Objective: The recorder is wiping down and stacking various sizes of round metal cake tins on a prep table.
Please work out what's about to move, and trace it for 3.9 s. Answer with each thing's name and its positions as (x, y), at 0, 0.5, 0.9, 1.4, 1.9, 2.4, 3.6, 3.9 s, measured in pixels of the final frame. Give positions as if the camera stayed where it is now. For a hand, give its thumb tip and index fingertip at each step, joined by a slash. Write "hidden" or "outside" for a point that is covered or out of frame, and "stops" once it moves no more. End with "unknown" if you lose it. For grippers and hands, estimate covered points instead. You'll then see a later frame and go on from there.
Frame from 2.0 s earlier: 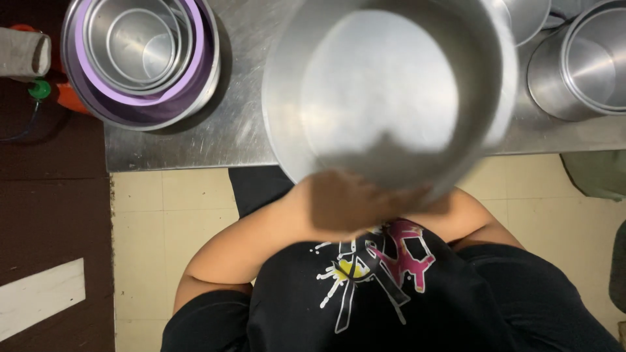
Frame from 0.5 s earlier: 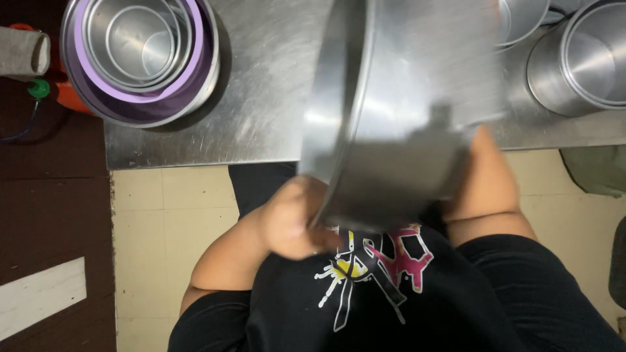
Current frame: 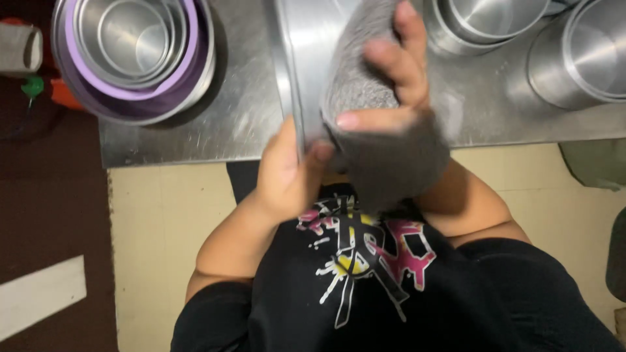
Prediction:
large round metal cake tin: (318, 64) (355, 76) (339, 82) (352, 92) (349, 83) (328, 81) (345, 80) (334, 81)
grey cloth: (381, 117) (406, 184) (505, 150) (482, 102) (469, 142) (456, 169) (402, 133) (464, 112)
deep round metal cake tin: (494, 12) (494, 12) (494, 12) (494, 12) (496, 54) (442, 71) (342, 78) (421, 33)
shallow round metal cake tin: (469, 34) (469, 34) (469, 34) (469, 34) (444, 56) (390, 73) (336, 75) (364, 37)
left hand: (324, 147)/(332, 124) (381, 173)/(408, 147) (338, 162)/(355, 147) (355, 166)/(345, 161) (359, 156)/(346, 155) (355, 150)/(342, 150) (357, 153)/(338, 157) (353, 149)/(339, 152)
right hand: (356, 51)/(346, 42) (388, 74)/(384, 77) (445, 77)/(444, 87) (456, 61)/(447, 61) (440, 104)/(448, 111) (409, 142)/(413, 144) (365, 122)/(357, 118) (397, 96)/(390, 98)

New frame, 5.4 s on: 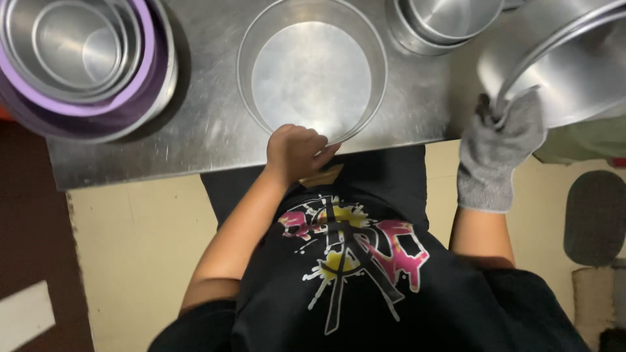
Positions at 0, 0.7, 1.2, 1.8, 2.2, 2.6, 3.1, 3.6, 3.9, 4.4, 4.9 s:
grey cloth: (497, 149) (392, 128) (376, 126) (411, 115) (440, 83) (477, 110) stops
deep round metal cake tin: (454, 12) (454, 12) (454, 12) (454, 12) (454, 1) (580, 13) (608, 63) (599, 66) (599, 68) (596, 63) (596, 47)
nested pair of medium metal cake tins: (562, 61) (315, 66) (300, 67) (298, 64) (298, 64) (298, 60) (394, 31) (474, 12) (466, 14) (478, 7) (339, 34)
left hand: (337, 143)/(316, 153) (333, 145)/(311, 150) (333, 145)/(309, 151) (332, 144)/(308, 151) (328, 130)/(317, 95) (329, 127)/(316, 111) (375, 102)/(376, 87) (446, 44)/(436, 33) (450, 35)/(435, 26) (452, 30)/(441, 22) (305, 117)/(310, 106)
right hand: (487, 98)/(500, 90) (340, 124)/(337, 110) (339, 100)/(343, 95) (387, 67)/(403, 37) (441, 43)/(447, 34) (526, 56)/(531, 44) (539, 90)/(547, 86) (530, 97)/(534, 92) (530, 99)/(533, 93) (528, 96)/(531, 91) (521, 88)/(527, 84)

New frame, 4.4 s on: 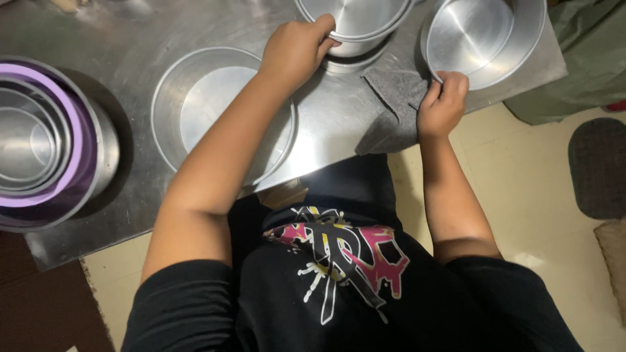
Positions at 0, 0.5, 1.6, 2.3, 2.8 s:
deep round metal cake tin: (483, 39) (479, 24) (346, 5) (333, 16) (333, 16)
nested pair of medium metal cake tins: (354, 15) (221, 71) (210, 108) stops
left hand: (336, 40)/(323, 36) (215, 151)/(214, 141) (228, 166)/(221, 160) (236, 170)/(224, 150) (220, 163)/(221, 160)
right hand: (438, 80)/(438, 76) (430, 74)/(434, 70) (341, 41)/(339, 36) (281, 99)/(288, 68) (278, 105)/(276, 85)

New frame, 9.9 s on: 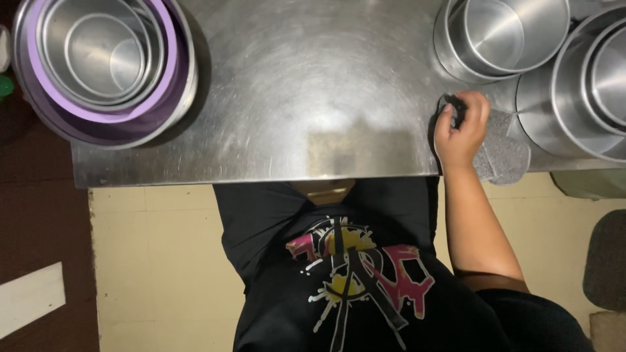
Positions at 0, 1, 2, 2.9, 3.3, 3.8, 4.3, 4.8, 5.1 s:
purple bowl with nested tins: (102, 54) (82, 50) (94, 46) (56, 22) (199, 35) (282, 57) outside (214, 47) (214, 47)
small round metal cake tin: (104, 53) (104, 53) (104, 53) (84, 31) (219, 39) (292, 67) outside (282, 69) (314, 117)
left hand: (209, 343)/(223, 348) (148, 49)/(124, 45) (174, 82)/(141, 60) (150, 80)/(135, 68) (244, 116)/(250, 110) (283, 118)/(298, 110) (278, 19)/(252, 29) unknown
right hand: (451, 108)/(460, 95) (446, 98)/(444, 93) (444, 100)/(441, 95) (449, 95)/(446, 90) (448, 91)/(445, 87) (446, 92)/(443, 89) (445, 95)/(442, 91) (448, 91)/(447, 85) (456, 85)/(460, 77)

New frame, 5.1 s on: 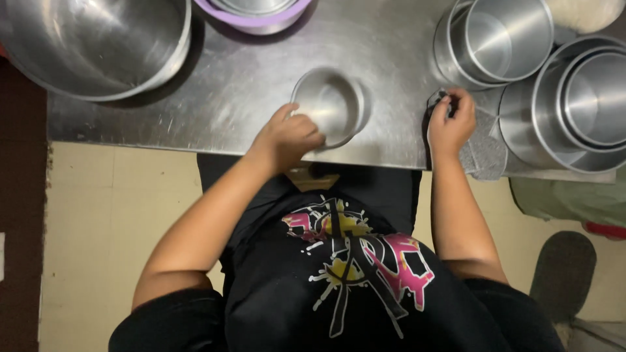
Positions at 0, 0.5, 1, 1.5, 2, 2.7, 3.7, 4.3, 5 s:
grey cloth: (481, 142) (452, 133) (414, 149) (488, 125) (338, 113) (331, 118) (354, 146) (349, 148) (364, 131)
small round metal cake tin: (328, 106) (320, 120) (320, 125) (319, 125) (314, 122) (314, 127) (328, 149) (330, 147) (334, 121)
left hand: (314, 138)/(320, 138) (313, 159)/(311, 130) (313, 168)/(286, 116) (312, 161)/(295, 119) (305, 159)/(295, 120) (308, 160)/(285, 116) (336, 152)/(335, 127) (340, 134)/(339, 120) (344, 144)/(345, 129)
right hand: (447, 99)/(451, 92) (448, 124)/(474, 106) (432, 138)/(426, 138) (555, 127)/(546, 120) (324, 166)/(318, 148) (311, 175)/(320, 162) (310, 182)/(305, 165) (303, 191)/(300, 176) (312, 167)/(311, 152)

